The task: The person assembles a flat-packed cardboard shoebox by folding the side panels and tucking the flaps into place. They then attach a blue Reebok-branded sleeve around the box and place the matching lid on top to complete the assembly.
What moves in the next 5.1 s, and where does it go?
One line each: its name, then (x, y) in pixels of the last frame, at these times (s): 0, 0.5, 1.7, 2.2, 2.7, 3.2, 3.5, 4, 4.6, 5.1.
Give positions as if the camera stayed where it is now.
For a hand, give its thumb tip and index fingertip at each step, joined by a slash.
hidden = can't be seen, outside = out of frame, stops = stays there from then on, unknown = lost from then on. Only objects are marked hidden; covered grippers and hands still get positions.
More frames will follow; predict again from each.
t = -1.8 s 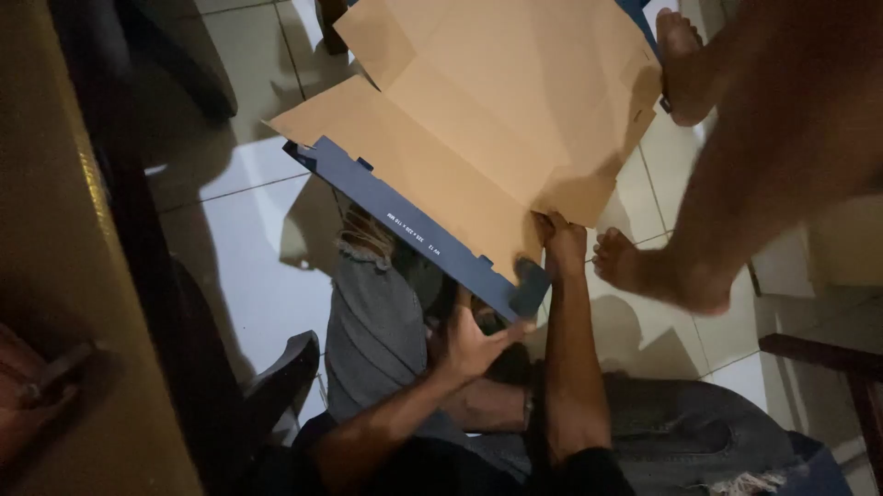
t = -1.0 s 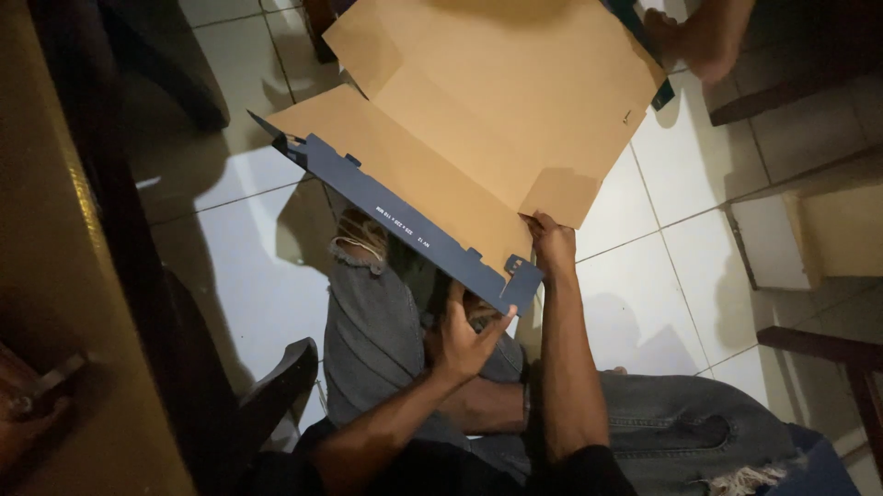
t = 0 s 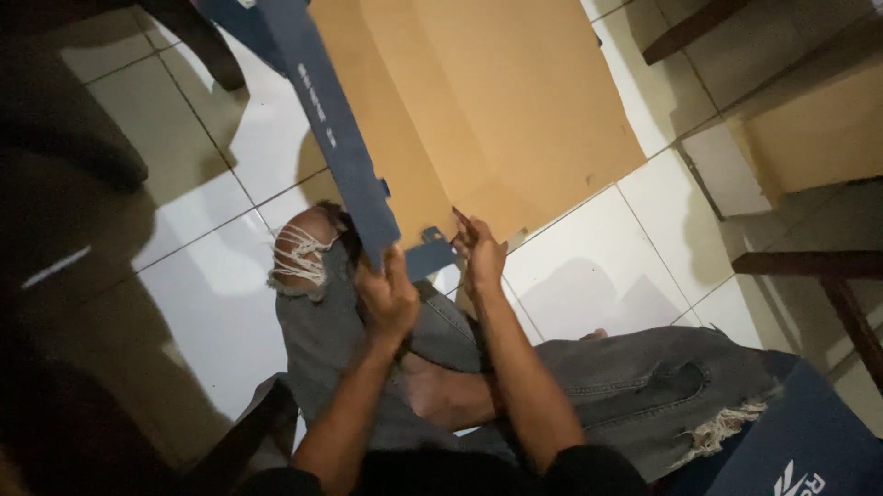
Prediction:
fold-up cardboard shoebox: (462, 96) (487, 100) (457, 87) (450, 95) (481, 110) (486, 103) (481, 105) (497, 119) (531, 113) (505, 120)
left hand: (392, 251)/(394, 234) (335, 141)/(325, 142) (402, 159)/(366, 152) (362, 160)/(315, 165) (413, 170)/(412, 154) (489, 234)/(489, 207) (486, 229)/(492, 221) (450, 185)/(455, 177) (403, 227)/(401, 194) (402, 206)/(400, 191)
right hand: (469, 218)/(471, 218) (412, 230)/(419, 218) (565, 236)/(601, 249) (547, 242)/(548, 250) (472, 272)/(465, 274) (437, 264)/(437, 245) (506, 225)/(497, 220) (525, 217)/(533, 209) (525, 206)/(528, 199) (523, 231)/(520, 233)

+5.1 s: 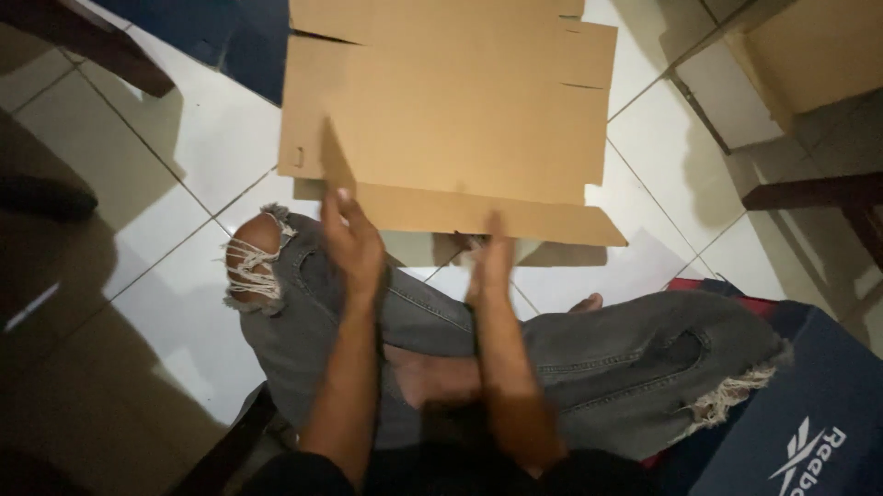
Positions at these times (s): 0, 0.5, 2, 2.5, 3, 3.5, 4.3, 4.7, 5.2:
fold-up cardboard shoebox: (448, 83) (442, 99) (446, 95) (450, 95) (449, 94) (454, 95) stops
left hand: (345, 201)/(343, 183) (334, 181)/(334, 157) (330, 162)/(330, 155) (337, 174)/(293, 143) (361, 166)/(300, 135) (353, 172)/(283, 132) (349, 173)/(297, 125) stops
right hand: (488, 206)/(492, 205) (544, 210)/(553, 198) (565, 203)/(559, 193) (569, 191)/(582, 197) (568, 189)/(582, 199) (572, 201)/(584, 214) (575, 188)/(573, 200) (581, 186)/(574, 201) (594, 209)/(584, 215)

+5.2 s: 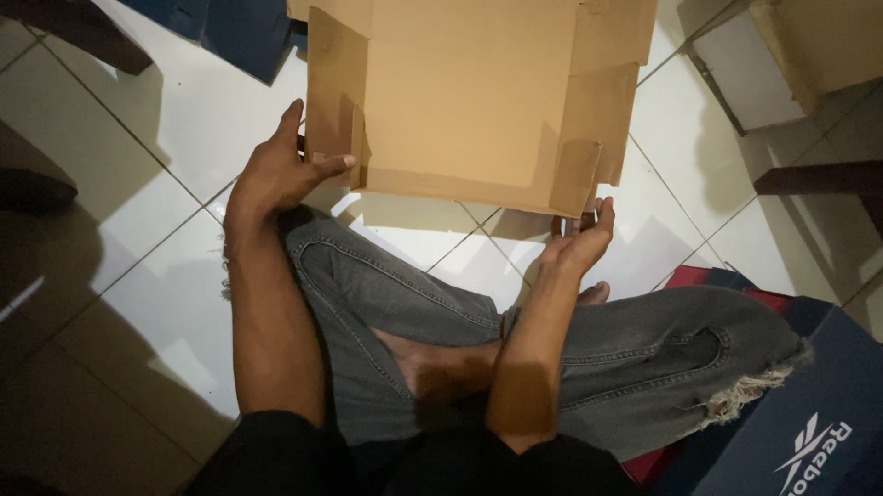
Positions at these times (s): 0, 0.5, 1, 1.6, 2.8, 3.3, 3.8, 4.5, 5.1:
fold-up cardboard shoebox: (469, 69) (469, 71) (472, 73) (483, 88) (502, 107) (501, 108) (503, 110) stops
left hand: (350, 165)/(301, 106) (350, 161)/(301, 106) (351, 163)/(315, 110) (385, 198)/(377, 151) (401, 220)/(400, 181) (401, 224)/(404, 179) (414, 220)/(408, 186) (417, 219)/(411, 197) (421, 215)/(417, 196)
right hand: (611, 196)/(599, 201) (615, 189)/(602, 196) (599, 180)/(593, 195) (606, 194)/(613, 208) (430, 244)/(423, 211) (428, 241)/(422, 205) (428, 244)/(425, 204) (428, 241)/(423, 198) (427, 243)/(428, 203)

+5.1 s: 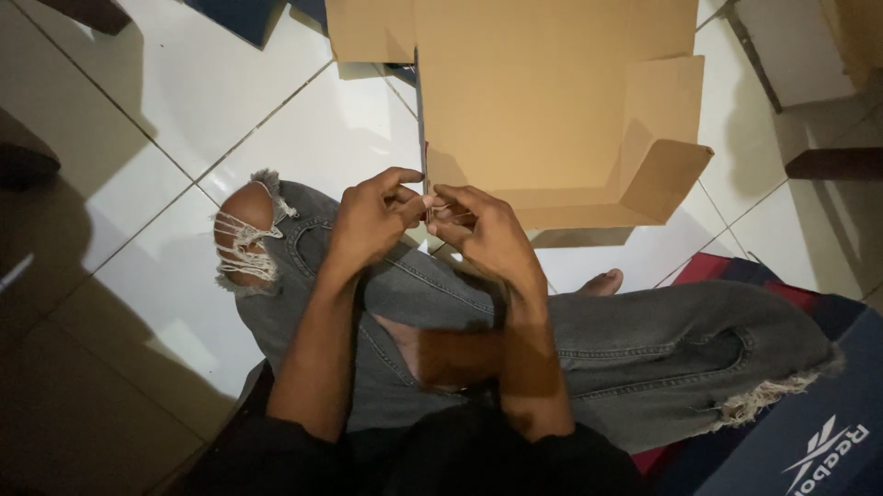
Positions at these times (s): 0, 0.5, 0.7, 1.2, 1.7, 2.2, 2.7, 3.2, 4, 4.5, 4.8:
fold-up cardboard shoebox: (524, 85) (519, 83) (523, 85) (522, 84) (482, 73) (480, 66) (478, 60) (476, 63) (480, 65) (463, 70) (464, 68)
left hand: (425, 199)/(421, 178) (421, 196)/(419, 176) (425, 193)/(418, 175) (413, 181)/(405, 167) (313, 124)/(308, 111) (406, 156)/(405, 137) (559, 219)/(554, 207) (549, 224)/(550, 203) (560, 224)/(558, 196) (483, 180)/(485, 167) (587, 192)/(595, 176)
right hand: (431, 230)/(433, 186) (431, 228)/(424, 189) (431, 229)/(426, 189) (419, 227)/(417, 168) (588, 213)/(595, 207) (570, 206)/(569, 193) (582, 190)/(572, 194) (600, 198)/(615, 190) (569, 186)/(579, 177) (551, 208)/(564, 179) (551, 197)/(554, 171)

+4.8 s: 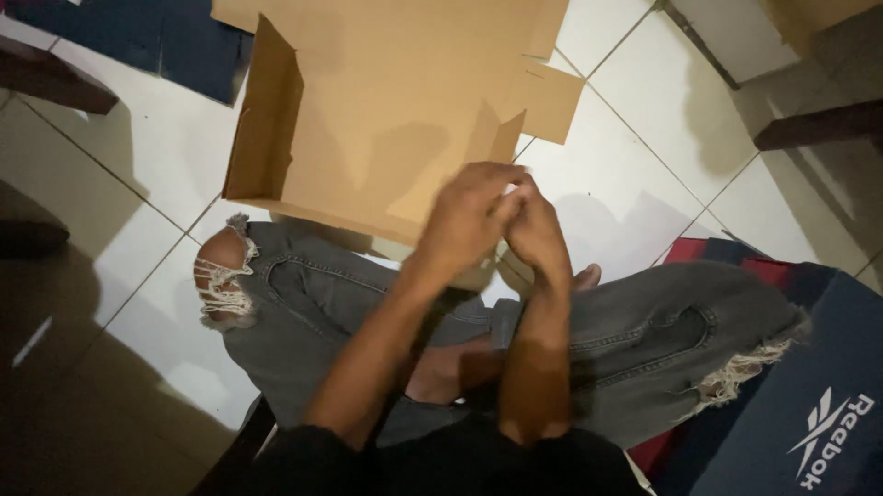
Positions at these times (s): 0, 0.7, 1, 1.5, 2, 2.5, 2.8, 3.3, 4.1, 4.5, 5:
fold-up cardboard shoebox: (393, 96) (399, 97) (396, 95) (400, 84) (419, 66) (400, 72) (395, 84) (397, 97) (394, 95) (382, 106) (361, 88)
left hand: (522, 193)/(527, 177) (562, 156)/(573, 143) (559, 148)/(567, 135) (553, 129)/(586, 91) (568, 104)/(582, 58) (517, 60)/(525, 18) (511, 69)/(538, 45) (526, 125)/(545, 102) (528, 124)/(543, 99) (201, 50)/(196, 28) (218, 28)/outside
right hand: (500, 202)/(504, 177) (517, 208)/(517, 182) (537, 224)/(533, 199) (481, 206)/(478, 168) (491, 218)/(504, 182) (489, 220)/(501, 190) (485, 222)/(492, 186) (493, 192)/(513, 158) (518, 161)/(512, 155) (508, 165)/(505, 166) (491, 152)/(488, 170)

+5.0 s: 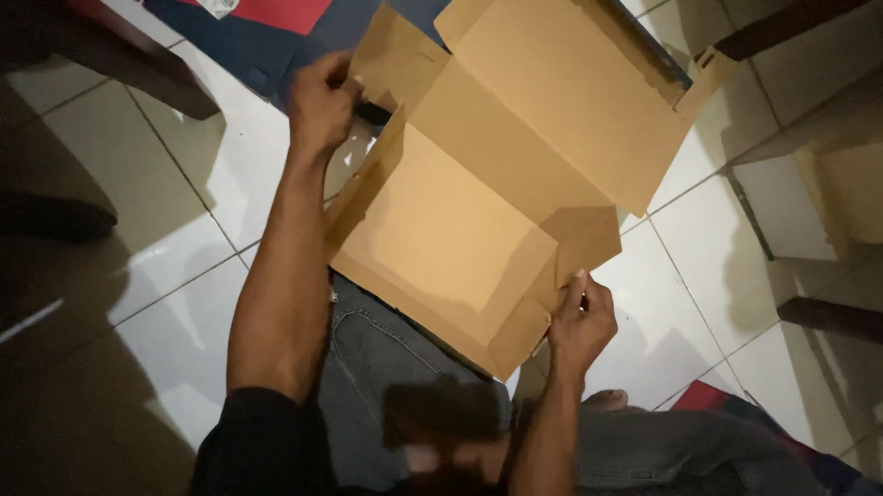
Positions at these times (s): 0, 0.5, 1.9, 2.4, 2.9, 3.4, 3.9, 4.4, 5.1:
fold-up cardboard shoebox: (476, 179) (501, 187) (513, 192) (522, 213) (514, 207) stops
left hand: (358, 84)/(366, 55) (413, 88)/(425, 78) (393, 160)/(394, 150) (389, 151)/(387, 129) (578, 315)/(584, 298) (566, 313)/(577, 290) stops
right hand: (583, 276)/(568, 286) (597, 273)/(628, 260) (588, 289)/(611, 248) (591, 284)/(623, 260) (575, 289)/(602, 266) (594, 289)/(607, 277) (602, 295)/(618, 282) (596, 291)/(607, 275) (591, 280)/(601, 271)

